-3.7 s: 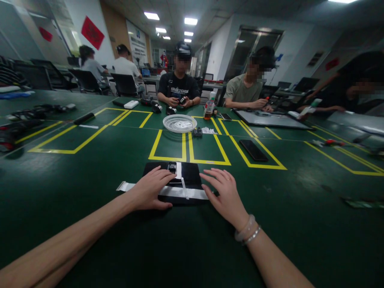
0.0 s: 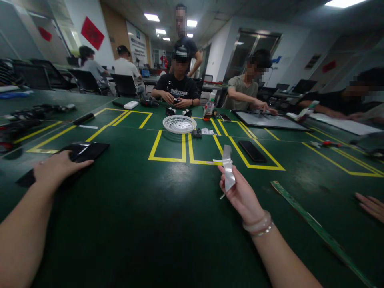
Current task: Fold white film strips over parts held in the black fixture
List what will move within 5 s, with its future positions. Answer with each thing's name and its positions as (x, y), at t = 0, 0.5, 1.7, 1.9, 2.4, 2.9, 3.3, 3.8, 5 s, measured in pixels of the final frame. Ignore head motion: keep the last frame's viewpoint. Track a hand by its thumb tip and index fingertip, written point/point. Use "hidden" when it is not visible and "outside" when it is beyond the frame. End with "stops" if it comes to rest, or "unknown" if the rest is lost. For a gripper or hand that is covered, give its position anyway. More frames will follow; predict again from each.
black glossy fixture plate: (108, 170) (167, 178) (176, 189) (177, 190) (173, 188) (104, 150) (59, 160) stops
white film strip: (227, 160) (227, 158) (163, 201) (164, 201) (163, 199) (105, 157) (70, 161) (72, 166) (164, 191)
right hand: (232, 167)/(227, 164) (234, 167)/(227, 163) (193, 208)/(185, 201) (192, 207)/(185, 200) (213, 181)/(208, 170) (211, 182)/(205, 173) (207, 187)/(201, 181) (206, 188)/(199, 183) (188, 209)/(179, 196)

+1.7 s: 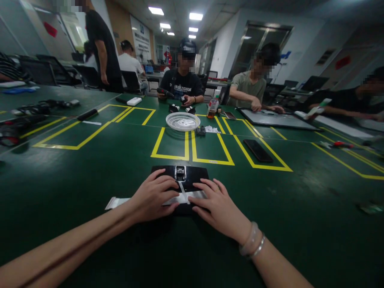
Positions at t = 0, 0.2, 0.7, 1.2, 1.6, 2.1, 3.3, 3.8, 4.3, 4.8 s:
black glossy fixture plate: (179, 189) (180, 189) (176, 187) (106, 147) (63, 156) (65, 156) (65, 156) (65, 156) (65, 156) (131, 148)
white film strip: (165, 200) (166, 199) (165, 197) (108, 154) (74, 157) (75, 162) (167, 190) (219, 154) (233, 161) (235, 161)
left hand: (177, 201)/(180, 195) (178, 213)/(183, 182) (171, 210)/(180, 175) (120, 154)/(108, 141) (93, 153)/(70, 147) (93, 160)/(78, 160) (161, 192)/(177, 185) (119, 152)/(108, 146) (94, 156)/(74, 153) (137, 160)/(130, 146)
right hand: (196, 208)/(188, 200) (196, 207)/(188, 199) (218, 181)/(213, 169) (215, 182)/(209, 173) (210, 187)/(204, 181) (210, 188)/(203, 182) (191, 209)/(182, 195) (231, 167)/(225, 166) (237, 169)/(231, 165) (236, 167)/(236, 160)

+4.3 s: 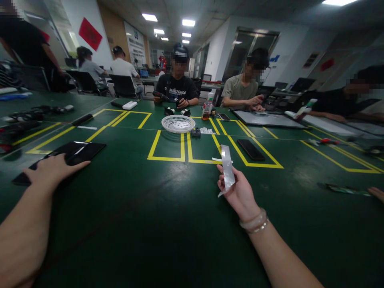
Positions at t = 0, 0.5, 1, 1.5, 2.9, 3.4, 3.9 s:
black glossy fixture plate: (61, 161) (127, 151) (176, 188) (175, 184) (102, 149) (80, 159) (80, 158)
white film strip: (226, 160) (228, 160) (224, 153) (164, 176) (106, 158) (89, 162) (88, 167)
left hand: (91, 161)/(70, 158) (134, 163)/(126, 149) (171, 209)/(177, 180) (171, 209)/(177, 209) (117, 158)/(107, 147) (101, 161)/(89, 157) (100, 163)/(90, 165)
right hand: (230, 168)/(224, 164) (228, 166)/(229, 159) (223, 169)/(223, 159) (200, 189)/(188, 184) (205, 186)/(198, 180) (203, 187)/(197, 183) (203, 188)/(196, 183)

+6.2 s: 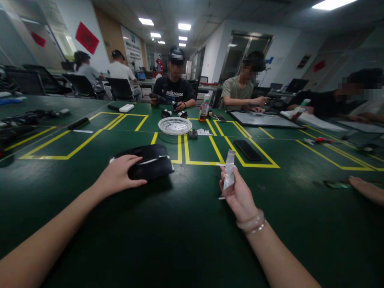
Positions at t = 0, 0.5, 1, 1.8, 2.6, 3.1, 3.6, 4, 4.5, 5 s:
black glossy fixture plate: (142, 164) (171, 189) (169, 188) (166, 187) (103, 174) (60, 166) (60, 166) (60, 166) (60, 166) (68, 164)
white film strip: (230, 163) (223, 161) (154, 191) (160, 197) hidden hidden (102, 161) (161, 194) (201, 153) (228, 162)
left hand: (145, 180)/(141, 159) (171, 212)/(174, 181) (168, 212)/(176, 204) (166, 209)/(172, 181) unknown
right hand: (233, 168)/(227, 165) (226, 167)/(222, 165) (191, 200)/(178, 195) (199, 189)/(192, 176) (199, 190)/(194, 180) (198, 191)/(193, 181) (198, 192)/(190, 180) (186, 210)/(176, 197) (218, 169)/(215, 162) (229, 169)/(226, 166)

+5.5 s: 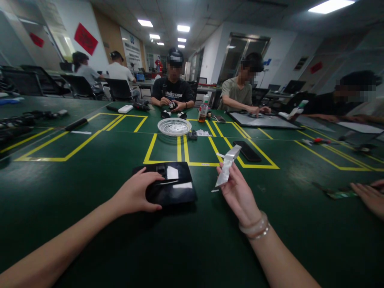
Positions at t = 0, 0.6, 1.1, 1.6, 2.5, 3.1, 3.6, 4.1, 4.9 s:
black glossy fixture plate: (163, 183) (167, 189) (167, 189) (168, 189) (76, 160) (38, 171) (34, 173) stops
white film strip: (229, 161) (165, 170) (161, 196) (161, 196) (75, 166) (46, 172) (53, 168) (158, 195) (220, 160)
left hand: (159, 204)/(164, 179) (167, 211)/(177, 205) (167, 211)/(171, 201) (168, 214)/(173, 183) (101, 162)/(83, 156) (75, 166)/(56, 166) (77, 162)/(67, 158) (153, 198)/(167, 188) (72, 167)/(46, 181)
right hand: (228, 166)/(229, 159) (196, 193)/(184, 186) (186, 211)/(178, 197) (187, 208)/(181, 195) (204, 185)/(199, 175) (203, 187)/(197, 177) (202, 188)/(196, 178) (187, 208)/(175, 198) (225, 168)/(222, 163)

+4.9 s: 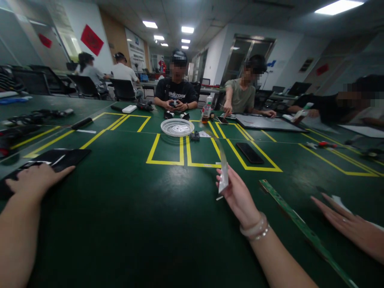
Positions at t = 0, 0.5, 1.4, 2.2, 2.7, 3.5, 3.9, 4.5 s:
black glossy fixture plate: (42, 170) (78, 156) (174, 191) (173, 189) (170, 190) (47, 160) (33, 171) (34, 171)
white film strip: (223, 162) (228, 164) (220, 154) (164, 198) (163, 198) (56, 165) (46, 173) (57, 175)
left hand: (78, 165)/(53, 178) (98, 163)/(95, 162) (171, 217)/(177, 185) (170, 214)/(178, 195) (168, 212)/(174, 183) (81, 160)/(63, 162) (73, 165)/(63, 177) (72, 167)/(60, 179)
right hand: (228, 169)/(225, 164) (229, 173)/(226, 169) (220, 172)/(218, 163) (191, 207)/(184, 198) (198, 196)/(191, 186) (202, 191)/(195, 181) stops

